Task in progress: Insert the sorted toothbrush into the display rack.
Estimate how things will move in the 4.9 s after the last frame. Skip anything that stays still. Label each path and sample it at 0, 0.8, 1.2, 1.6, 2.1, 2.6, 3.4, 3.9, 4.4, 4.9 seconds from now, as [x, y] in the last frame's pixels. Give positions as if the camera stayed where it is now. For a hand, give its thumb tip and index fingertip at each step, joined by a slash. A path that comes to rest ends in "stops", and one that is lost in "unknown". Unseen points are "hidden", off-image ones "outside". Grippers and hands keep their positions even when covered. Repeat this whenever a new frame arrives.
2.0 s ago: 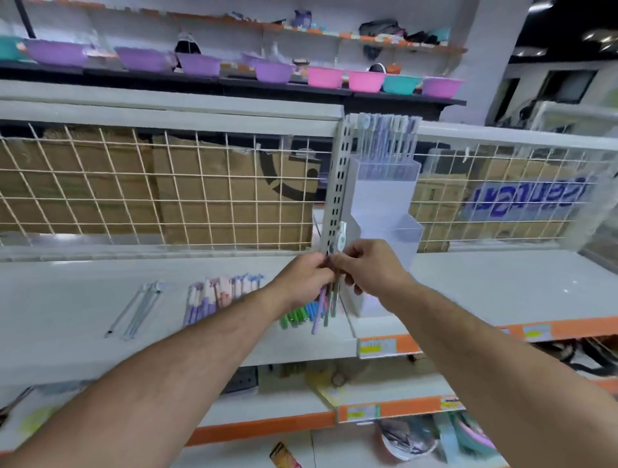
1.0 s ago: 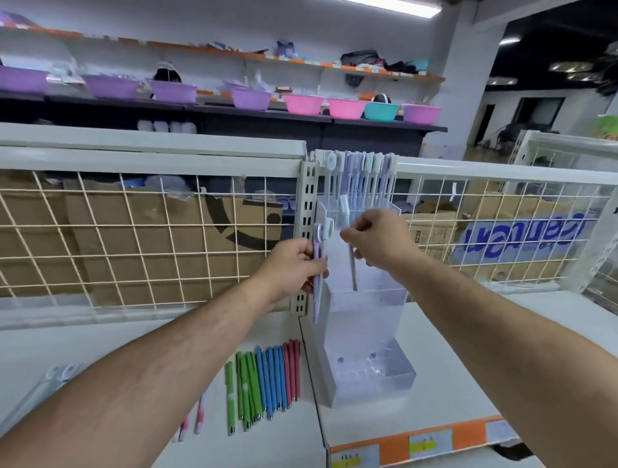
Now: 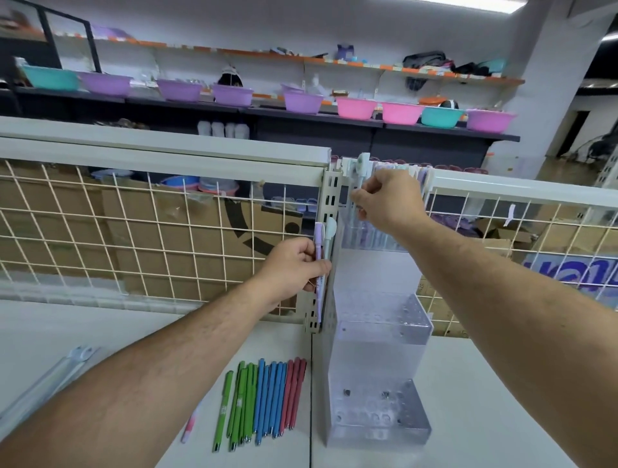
mint green toothbrush: [325, 265] [352, 253] [391, 183] [374, 199] [371, 200] [368, 200] [363, 204] stops
purple toothbrush: [320, 273] [343, 264] [340, 259] [333, 260] [334, 261] [333, 262] [349, 255] [391, 208] [387, 180] [386, 179]
left hand: [326, 265]/[321, 264] [351, 257]/[353, 254] [346, 253]/[353, 247] [338, 251]/[345, 249] [339, 250]/[346, 249] [337, 252]/[345, 251] [354, 246]/[357, 257] [355, 267]/[361, 257] [325, 264]/[336, 264] [330, 260]/[337, 257]
right hand: [355, 190]/[362, 197] [352, 243]/[360, 251] [398, 162]/[400, 170] [375, 179]/[376, 188] [371, 183]/[372, 194] [374, 186]/[372, 194] [352, 240]/[357, 252] [396, 189]/[395, 198] [393, 154]/[392, 160] [393, 155]/[392, 163]

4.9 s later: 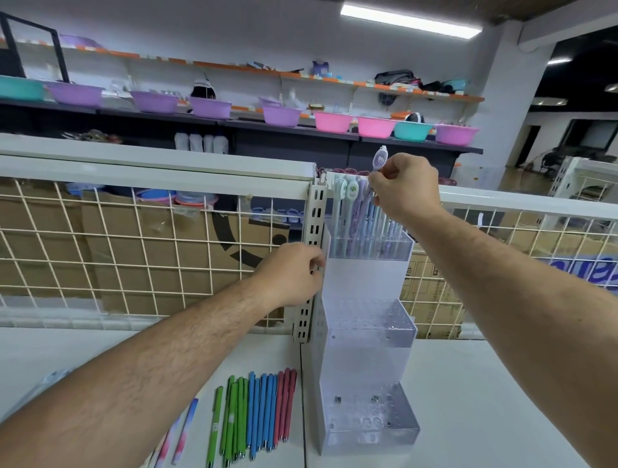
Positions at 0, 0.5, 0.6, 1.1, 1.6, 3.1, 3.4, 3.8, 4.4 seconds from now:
purple toothbrush: [369, 193] [361, 210] [361, 212] [360, 217] [359, 218] hidden hidden hidden hidden
pale blue toothbrush: hidden hidden hidden hidden hidden [51, 419] [51, 419] [36, 418] [29, 414]
pale green toothbrush: hidden hidden hidden hidden hidden [39, 421] [39, 421] [21, 418] [17, 410]
left hand: [318, 270]/[324, 267] [318, 267]/[324, 264] [318, 267]/[325, 265] [312, 267]/[319, 264] [328, 277]/[333, 267] outside/[0, 401] [8, 418]/[4, 411] [9, 420]/outside outside
right hand: [374, 170]/[374, 178] [365, 193]/[365, 202] [363, 195]/[363, 204] [366, 204]/[365, 213] [378, 250]/[374, 242] [11, 408]/[44, 385] [24, 403]/[48, 388] [49, 389]/[66, 382] [47, 389]/[64, 383]

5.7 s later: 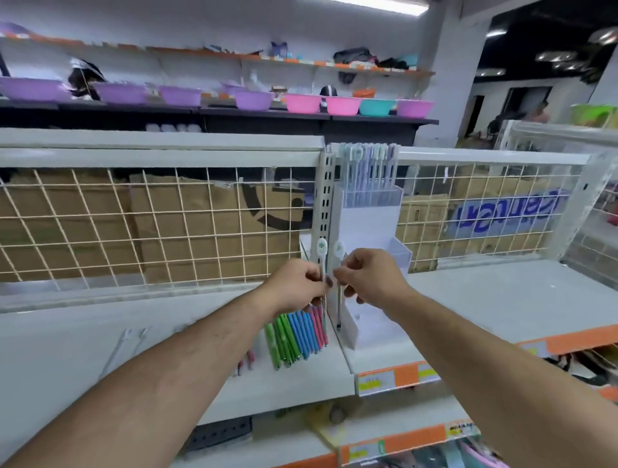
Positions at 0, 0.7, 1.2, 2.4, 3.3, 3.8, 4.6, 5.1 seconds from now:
pale blue toothbrush: [339, 284] [396, 192] [385, 149] hidden hidden hidden hidden hidden
pale green toothbrush: [323, 282] [359, 230] [349, 219] [367, 207] [371, 174] stops
left hand: [324, 287]/[322, 292] [364, 226]/[367, 226] [358, 214]/[364, 213] [380, 213]/[380, 216] [361, 225]/[359, 221] stops
right hand: [339, 273]/[344, 278] [399, 176]/[400, 181] [388, 136]/[388, 141] [381, 193]/[387, 197] [382, 158]/[384, 167] [383, 161]/[384, 166] [379, 161]/[380, 167] [386, 165]/[386, 174]

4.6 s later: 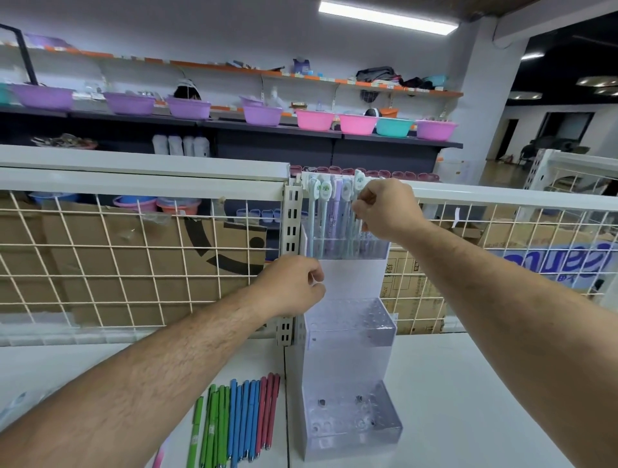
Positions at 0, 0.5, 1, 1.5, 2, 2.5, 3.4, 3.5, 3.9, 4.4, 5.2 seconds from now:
white and grey toothbrush: hidden hidden hidden [28, 418] [28, 418] [33, 424] [41, 435] [44, 434] [32, 436] [114, 403] [350, 377]
white and pale blue toothbrush: hidden hidden hidden outside outside [2, 429] [7, 434] [0, 437] outside [102, 377] [316, 367]
left hand: [321, 283]/[322, 277] [324, 285]/[325, 278] [327, 286]/[327, 278] [315, 313]/[316, 301] [207, 397]/[212, 377] [34, 432]/[49, 413] outside outside outside [40, 402]/[39, 402] [307, 402]/[300, 401]
right hand: [357, 201]/[357, 209] [367, 206]/[365, 217] [369, 230]/[364, 236] [345, 291]/[351, 275] [234, 384]/[245, 358] [57, 431]/[84, 401] outside/[15, 442] outside/[18, 438] [2, 447]/outside [75, 422]/[81, 408] [352, 384]/[350, 394]

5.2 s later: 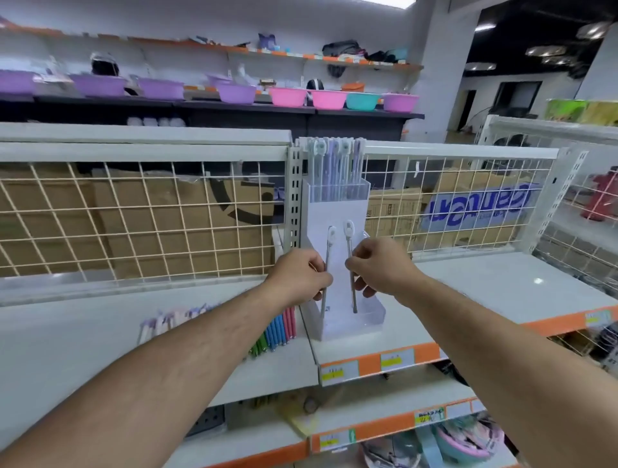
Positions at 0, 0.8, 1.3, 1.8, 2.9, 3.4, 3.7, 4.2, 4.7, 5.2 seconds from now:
white and grey toothbrush: [351, 265] [360, 168] [350, 150] [351, 165] stops
white and pale blue toothbrush: [326, 270] [333, 211] [329, 206] [331, 208] [368, 172] [362, 159] [361, 164] stops
left hand: [327, 279]/[323, 278] [334, 213]/[332, 211] [332, 210]/[331, 207] [333, 212]/[333, 210] [344, 218]/[341, 212] [325, 218]/[326, 213] [323, 221]/[326, 214] stops
right hand: [354, 264]/[354, 268] [363, 164]/[363, 166] [354, 146]/[353, 150] [356, 164]/[354, 169] [367, 165]/[370, 167] [362, 150]/[362, 157] [362, 156]/[363, 165] [363, 157]/[362, 165] [361, 161]/[363, 168] [364, 179]/[364, 183]

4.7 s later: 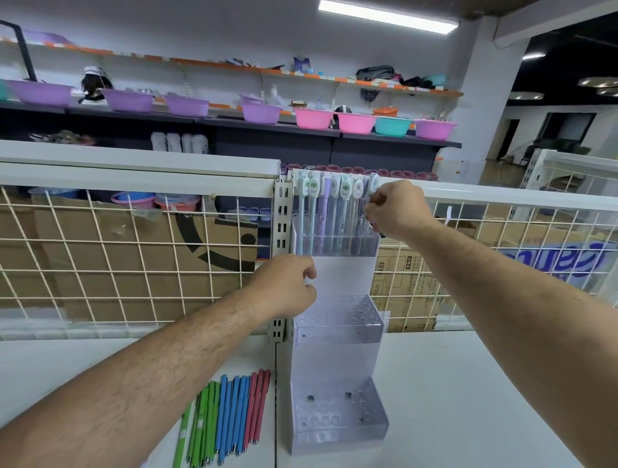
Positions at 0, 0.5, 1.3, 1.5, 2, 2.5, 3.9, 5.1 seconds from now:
bunch of purple and cream pens: hidden hidden hidden hidden [11, 467] [31, 452] [5, 457] [197, 373]
left hand: [309, 283]/[315, 272] [313, 287]/[318, 274] [249, 349]/[254, 339] [200, 372]/[204, 355] [49, 404]/[54, 396] [57, 430]/[78, 395] [11, 444]/[30, 433] [217, 371]/[219, 365]
right hand: [370, 206]/[370, 216] [371, 230]/[370, 236] [276, 342]/[284, 322] [226, 373]/[235, 355] [77, 409]/[93, 389] [77, 400]/[88, 387] [85, 399]/[85, 393] [213, 354]/[222, 361]

